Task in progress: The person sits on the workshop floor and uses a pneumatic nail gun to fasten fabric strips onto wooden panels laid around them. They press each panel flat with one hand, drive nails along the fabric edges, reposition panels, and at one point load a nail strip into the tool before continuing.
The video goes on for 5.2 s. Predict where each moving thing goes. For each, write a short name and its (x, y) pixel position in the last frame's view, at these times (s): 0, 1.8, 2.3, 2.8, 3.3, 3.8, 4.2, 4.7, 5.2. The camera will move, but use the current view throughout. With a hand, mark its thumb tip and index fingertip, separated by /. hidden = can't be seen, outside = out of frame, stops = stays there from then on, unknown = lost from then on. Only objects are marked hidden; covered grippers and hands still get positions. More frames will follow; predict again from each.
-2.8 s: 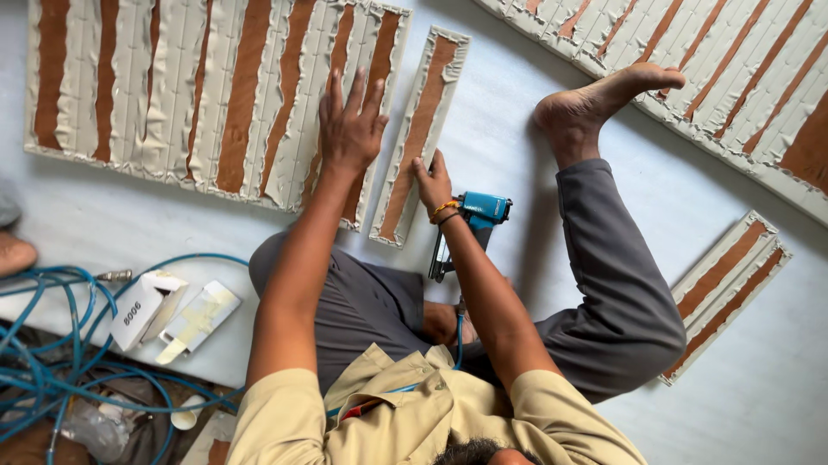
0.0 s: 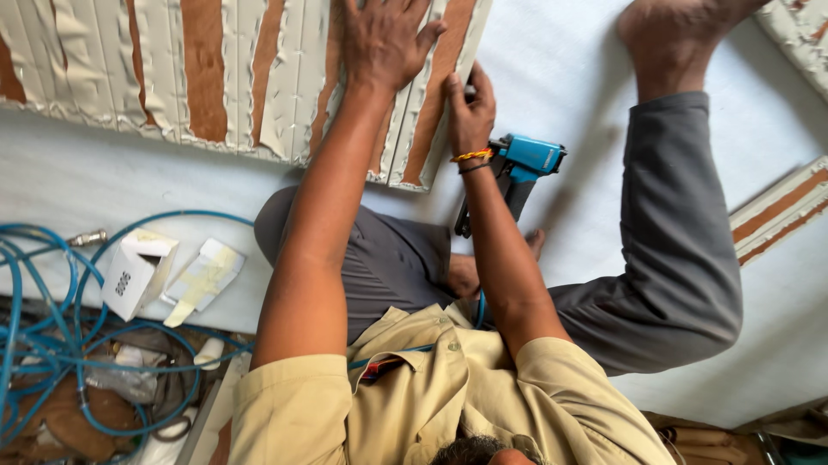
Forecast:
narrow wooden slat edged with cream fabric: (440, 80) (444, 91) (447, 62) (445, 38) (453, 40) (460, 41) (463, 19) (444, 19) (460, 8)
blue pneumatic nail gun: (515, 176) (515, 176) (515, 176) (515, 176) (515, 176) (537, 161) outside outside outside
right hand: (451, 73)/(468, 52) (456, 76)/(469, 59) (445, 79)/(463, 64) (443, 71)/(459, 52) (542, 184)/(561, 181) (533, 177)/(556, 146) outside outside outside

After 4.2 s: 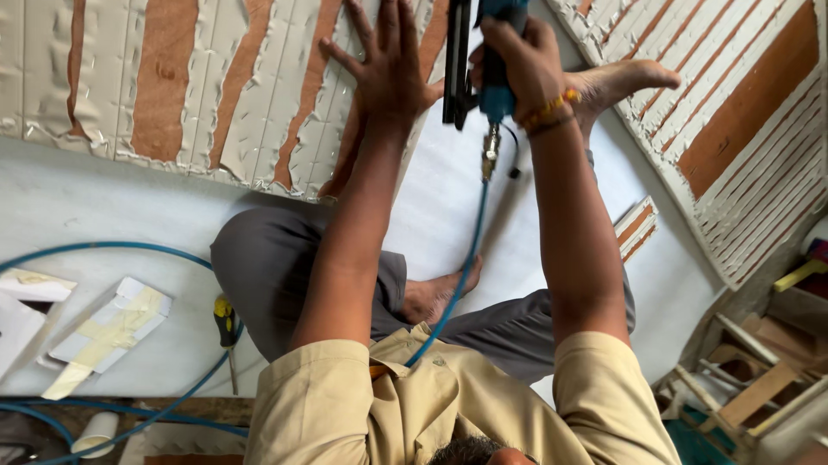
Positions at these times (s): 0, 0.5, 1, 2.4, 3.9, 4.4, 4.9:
narrow wooden slat edged with cream fabric: (424, 71) (411, 68) (419, 62) (418, 111) stops
blue pneumatic nail gun: (489, 32) (462, 20) (464, 13) (613, 251) (601, 243) (594, 219) (590, 212)
left hand: (441, 66)/(399, 0) (446, 41)/outside (427, 40)/outside (530, 234)/(531, 232) (322, 289)/(316, 279) (42, 334)/(32, 325) (67, 307)/(50, 303)
right hand: (491, 27)/(489, 30) outside/(468, 1) outside (609, 254)/(590, 218) (587, 230)/(578, 221) (599, 220)/(594, 198) (595, 215)/(578, 221)

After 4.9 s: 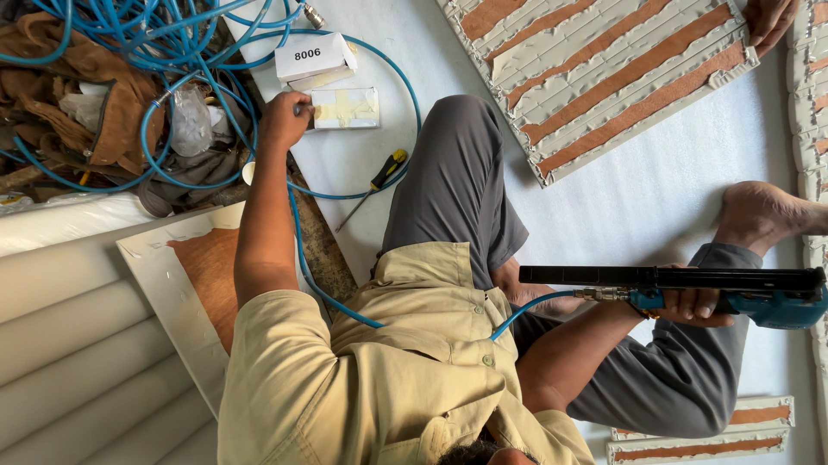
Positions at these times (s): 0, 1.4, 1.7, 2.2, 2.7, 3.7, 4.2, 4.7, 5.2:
blue pneumatic nail gun: (737, 291) (697, 266) (697, 265) (696, 263) (693, 268) (664, 264) (661, 262) (691, 268) (688, 289)
silver strip of staples: hidden hidden hidden hidden hidden (283, 121) (251, 110) (292, 97) (657, 299)
left hand: (313, 106)/(309, 98) (307, 106)/(308, 96) (311, 104)/(310, 97) (299, 107)/(305, 97) (295, 109)/(297, 101) (274, 104)/(279, 105) (213, 91)/(222, 92) (264, 85)/(269, 86) (632, 257)/(657, 277)
right hand: (731, 322)/(711, 311) (681, 295)/(695, 256) (680, 293)/(696, 255) (677, 289)/(688, 256) (682, 299)/(693, 254) (688, 300)/(685, 272) (685, 299)/(681, 271) (679, 300)/(688, 262) (661, 313)/(676, 269)

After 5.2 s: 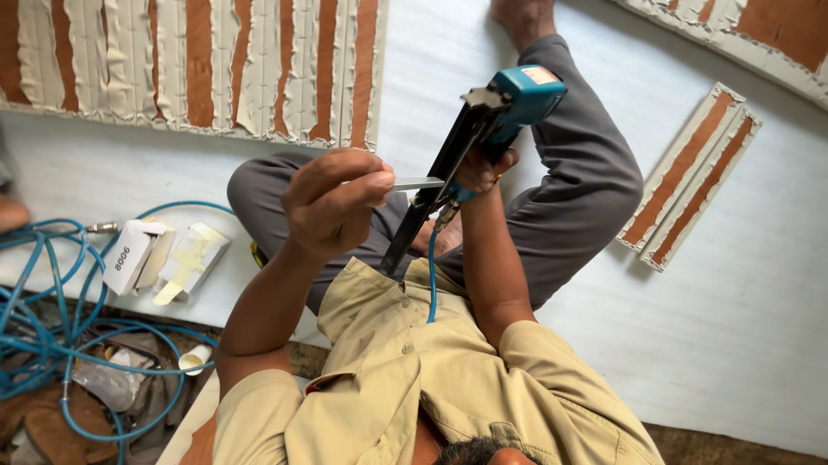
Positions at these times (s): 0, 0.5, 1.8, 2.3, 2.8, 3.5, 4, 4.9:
narrow wooden slat edged with cream fabric: (366, 52) (366, 52) (366, 52) (366, 52) (366, 52) (366, 52) (366, 52) (359, 70)
blue pneumatic nail gun: (502, 123) (510, 115) (510, 98) (450, 100) (439, 93) (457, 87) (463, 102) (455, 87)
silver strip of staples: (414, 183) (432, 160) (467, 113) hidden hidden hidden hidden hidden
left hand: (369, 175)/(386, 174) (403, 150)/(414, 146) (380, 208)/(401, 237) (366, 143)/(390, 144) (370, 136)/(397, 135) (365, 28)/outside (364, 29)/outside unknown
right hand: (511, 156)/(475, 121) (508, 156)/(477, 123) (510, 129)/(490, 93) (454, 134)/(430, 116) (445, 131)/(430, 119) (470, 98)/(469, 110) (474, 116)/(470, 132) (399, 53)/(413, 41)

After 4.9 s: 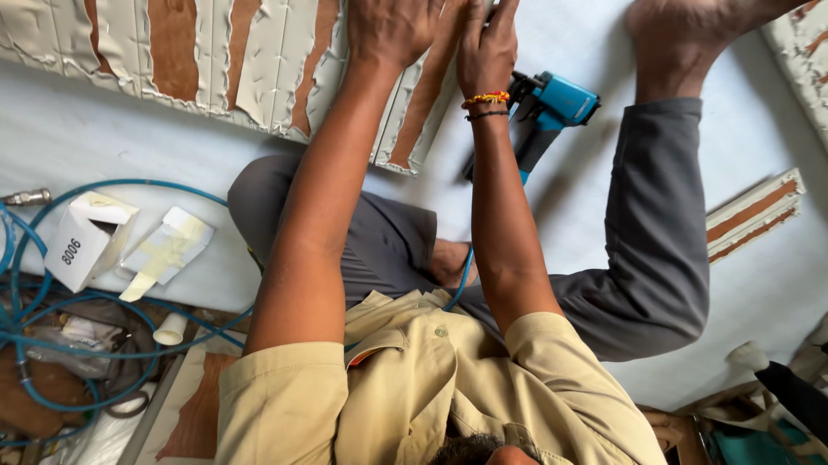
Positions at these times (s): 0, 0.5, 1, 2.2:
narrow wooden slat edged with cream fabric: (433, 71) (427, 80) (442, 45) (455, 32)
right hand: (477, 0)/outside (478, 4)/(480, 11) outside (483, 1)/outside

